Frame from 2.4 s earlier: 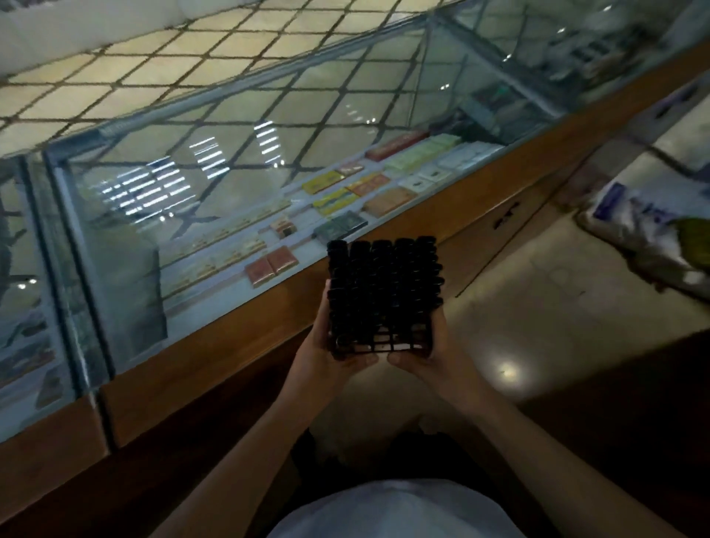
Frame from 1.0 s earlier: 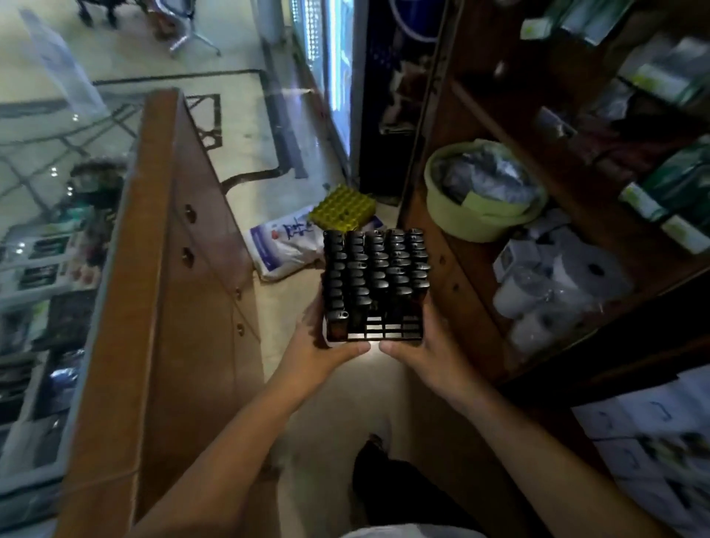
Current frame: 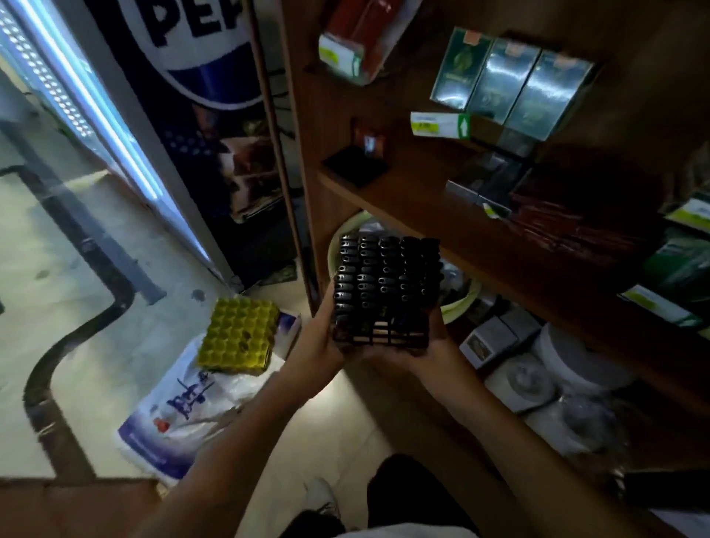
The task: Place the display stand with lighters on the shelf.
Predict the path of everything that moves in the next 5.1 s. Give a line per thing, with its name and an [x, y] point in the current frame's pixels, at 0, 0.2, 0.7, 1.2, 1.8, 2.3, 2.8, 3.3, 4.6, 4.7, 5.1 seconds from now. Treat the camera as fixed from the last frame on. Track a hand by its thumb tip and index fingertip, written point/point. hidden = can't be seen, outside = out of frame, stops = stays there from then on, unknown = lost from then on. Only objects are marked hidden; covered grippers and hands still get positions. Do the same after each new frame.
black tray of lighters: [385, 291] [385, 251] [394, 203] [393, 203] [400, 202] [409, 188] [410, 186] [410, 186] hidden hidden hidden
left hand: [372, 349]/[356, 302] [364, 302]/[354, 274] [376, 242]/[371, 212] [374, 231]/[376, 216] [364, 231]/[369, 211] [380, 204]/[376, 200] [364, 222]/[376, 215] [371, 210]/[381, 202] [554, 472]/[629, 468] outside unknown
right hand: [388, 354]/[411, 302] [377, 301]/[417, 252] [378, 229]/[422, 209] [368, 223]/[419, 214] [391, 235]/[418, 224] [408, 221]/[423, 217] [394, 241]/[416, 222] [390, 232]/[416, 224] [534, 532]/outside outside unknown

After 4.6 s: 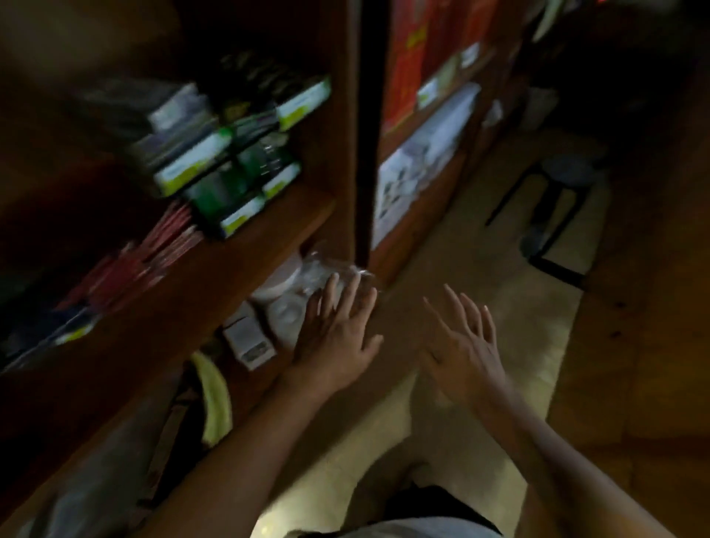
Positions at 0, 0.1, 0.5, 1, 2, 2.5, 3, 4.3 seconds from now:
left hand: [382, 330]/[374, 281] [436, 310]/[432, 263] [602, 235]/[609, 193] [632, 159]/[643, 127] [695, 63]/[700, 45] outside outside outside
right hand: [419, 352]/[426, 302] [466, 322]/[478, 276] [623, 258]/[654, 219] [658, 168]/[693, 146] outside outside outside outside

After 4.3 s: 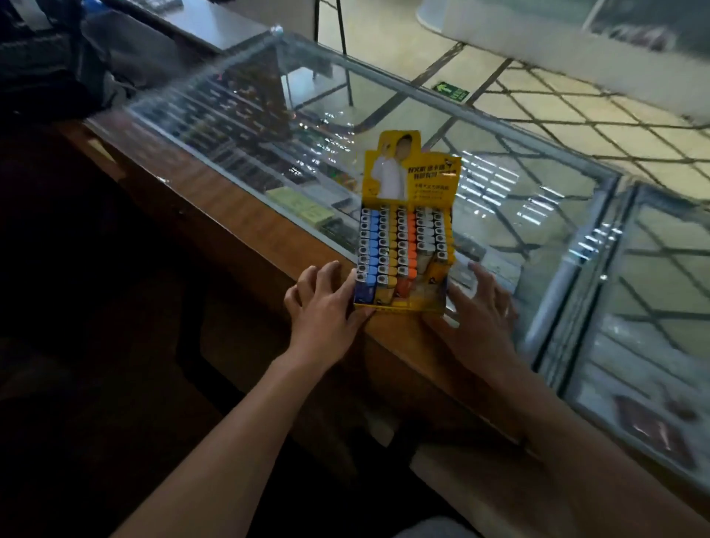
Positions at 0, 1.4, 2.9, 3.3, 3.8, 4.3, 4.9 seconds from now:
yellow display box of colorful lighters: [405, 231] outside outside outside outside hidden hidden
left hand: [369, 304]/[361, 272] outside/[615, 499] outside/[636, 520] outside outside unknown
right hand: [424, 312]/[438, 275] outside outside outside outside unknown

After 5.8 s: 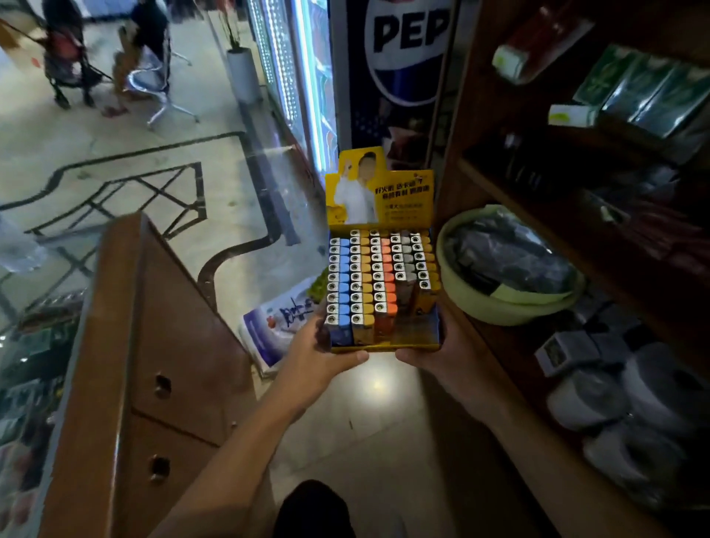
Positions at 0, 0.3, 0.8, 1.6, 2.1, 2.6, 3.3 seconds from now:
yellow display box of colorful lighters: [382, 257] [408, 205] [485, 209] [573, 207] [587, 206] [596, 204] [598, 194]
left hand: [367, 353]/[347, 300] [380, 271]/[374, 253] [434, 253]/[448, 221] [511, 245]/[530, 219] [526, 235]/[542, 218] [528, 223]/[533, 219] [534, 211]/[536, 204]
right hand: [401, 360]/[411, 294] [404, 280]/[428, 233] [453, 257]/[489, 241] [533, 237]/[568, 226] [544, 238]/[578, 224] [559, 245]/[585, 240] [568, 230]/[582, 222]

